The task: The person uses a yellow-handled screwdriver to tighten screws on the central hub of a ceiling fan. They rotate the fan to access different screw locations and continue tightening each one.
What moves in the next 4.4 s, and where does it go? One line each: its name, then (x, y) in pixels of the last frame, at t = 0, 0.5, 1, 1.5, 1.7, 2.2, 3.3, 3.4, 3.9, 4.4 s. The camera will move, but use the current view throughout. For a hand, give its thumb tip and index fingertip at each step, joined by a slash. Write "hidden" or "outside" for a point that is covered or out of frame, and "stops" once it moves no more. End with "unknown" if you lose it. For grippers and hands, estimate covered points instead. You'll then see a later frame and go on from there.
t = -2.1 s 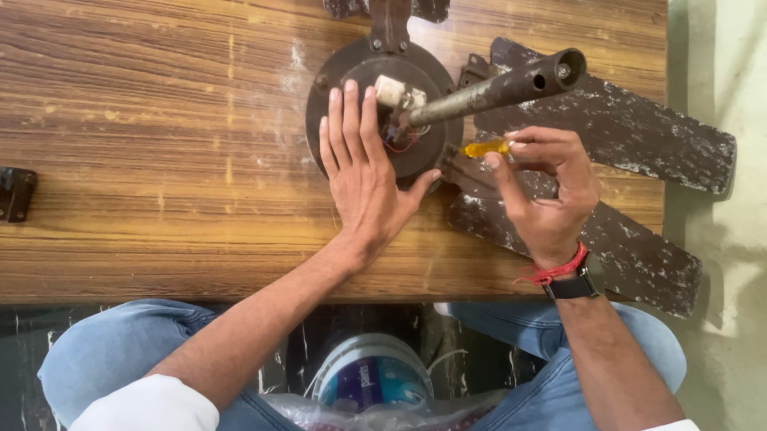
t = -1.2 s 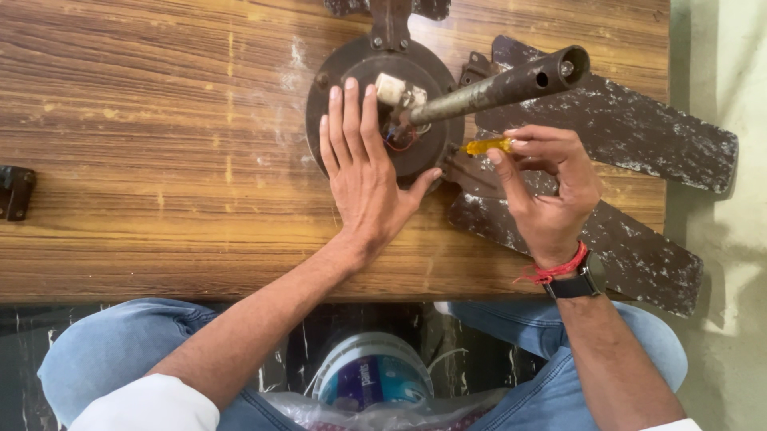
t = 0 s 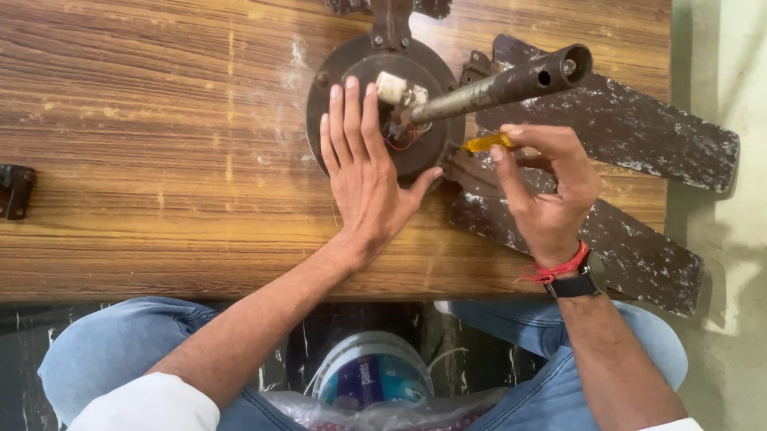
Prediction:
yellow-handled screwdriver: (488, 142) (489, 142) (492, 143) (494, 144) (495, 142) (505, 158) (493, 162) stops
brown fan blade with chipped paint: (602, 238) (602, 238) (602, 238) (602, 238) (602, 238) (602, 229) (607, 228) (606, 230) (607, 217) (604, 214)
right hand: (498, 149)/(513, 135) (495, 149)/(518, 133) (504, 147)/(522, 136) (496, 149)/(525, 142) (502, 144)/(525, 133) (474, 177)/(480, 150) (459, 183)/(475, 147) (457, 193)/(478, 151) (461, 186)/(475, 148) (462, 185)/(474, 147)

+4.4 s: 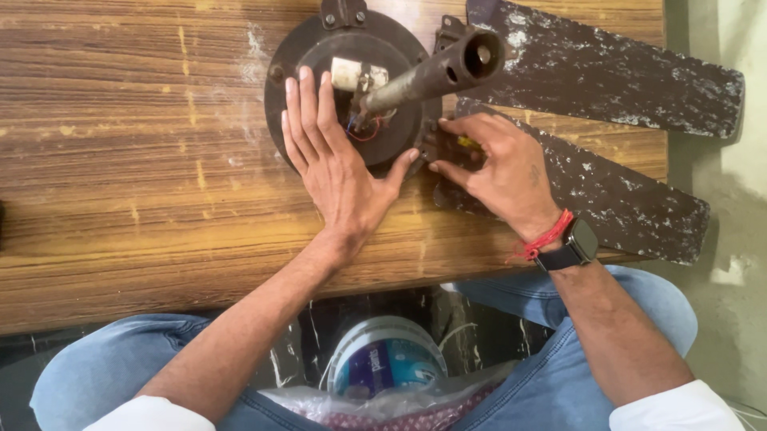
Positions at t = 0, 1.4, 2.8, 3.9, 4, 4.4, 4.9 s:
yellow-handled screwdriver: (467, 141) (467, 142) hidden (462, 165) stops
brown fan blade with chipped paint: (586, 184) (583, 187) (563, 189) stops
right hand: (437, 168)/(445, 127) (436, 165)/(443, 124) (399, 228)/(394, 219) (437, 164)/(436, 145) (433, 164)/(431, 149) stops

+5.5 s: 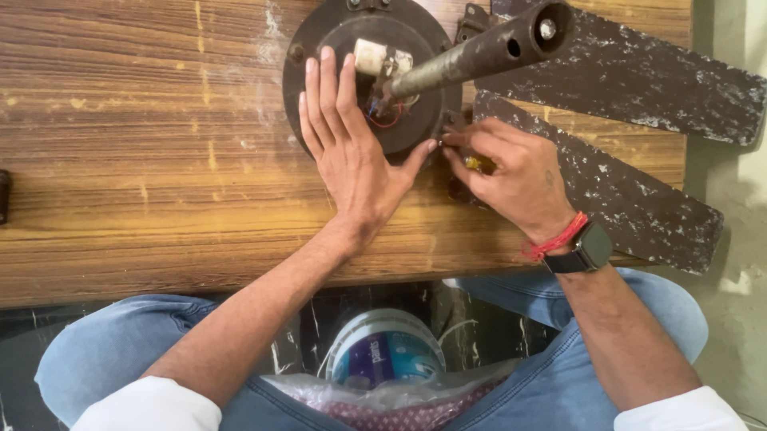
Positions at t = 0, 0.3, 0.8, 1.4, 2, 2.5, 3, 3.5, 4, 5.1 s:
yellow-handled screwdriver: (478, 164) (476, 163) (476, 162) (477, 162) (478, 160) (505, 127) (485, 127) (483, 130) (478, 133) (470, 140)
right hand: (450, 156)/(454, 145) (444, 159)/(453, 143) (453, 155)/(452, 142) (448, 155)/(450, 143) (444, 160)/(454, 142) (506, 118)/(493, 89) (490, 126)/(508, 104) (489, 129)/(501, 114) (487, 135)/(492, 120) (469, 149)/(490, 136)

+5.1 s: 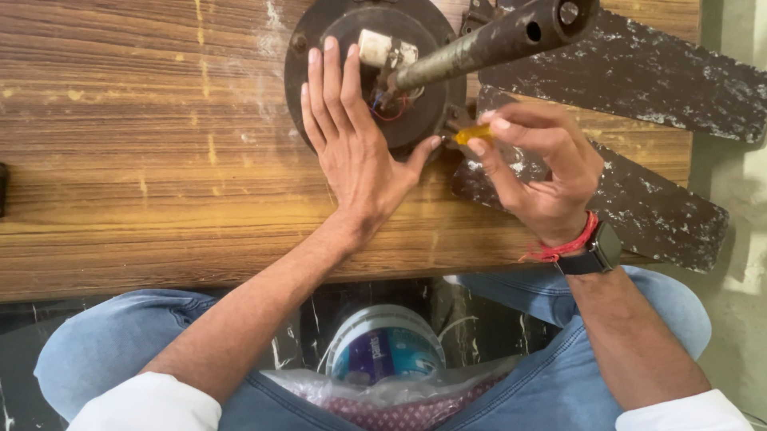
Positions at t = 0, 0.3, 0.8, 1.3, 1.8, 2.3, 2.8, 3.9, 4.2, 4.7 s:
right hand: (474, 142)/(497, 128) (483, 134)/(497, 121) (487, 142)/(500, 129) (485, 140)/(503, 136) (481, 140)/(498, 135) (480, 146)/(506, 144) (475, 142)/(502, 140) (478, 138)/(506, 134) (472, 144)/(510, 140) (477, 142)/(506, 134)

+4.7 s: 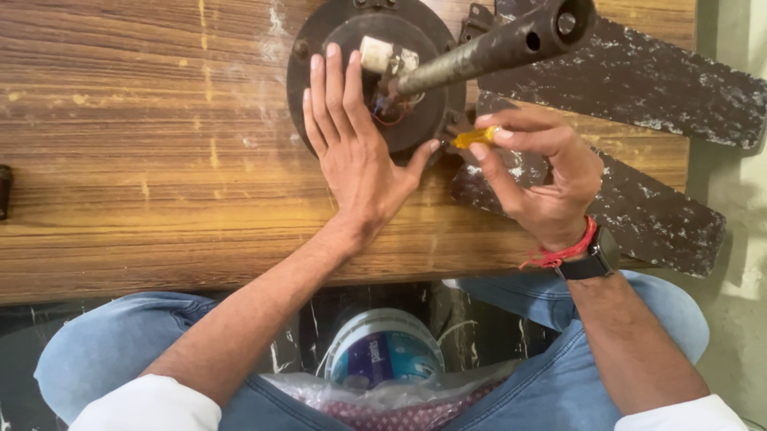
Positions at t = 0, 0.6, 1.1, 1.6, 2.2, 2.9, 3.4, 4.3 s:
yellow-handled screwdriver: (476, 138) (475, 139) (477, 139) hidden hidden (511, 125) (479, 133) (478, 136)
right hand: (477, 148)/(506, 140) (475, 155)/(506, 142) (476, 146)/(509, 136) (487, 146)/(482, 107) (456, 156)/(473, 120) (526, 115)/(528, 84) (492, 125)/(500, 113) (472, 142)/(484, 111)

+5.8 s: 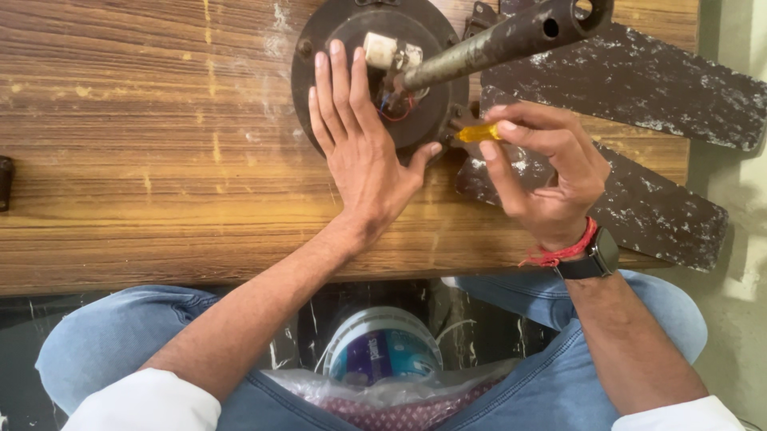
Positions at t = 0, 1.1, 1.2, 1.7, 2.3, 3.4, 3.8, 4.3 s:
yellow-handled screwdriver: (479, 133) (482, 131) (481, 131) (482, 131) (482, 130) (488, 128) (497, 127) (497, 130)
right hand: (483, 136)/(502, 128) (496, 135)/(510, 128) (495, 131)/(511, 128) (500, 133)/(513, 130) (499, 131)/(515, 128) (500, 129)/(520, 124) (507, 131)/(527, 118) (505, 133)/(527, 129)

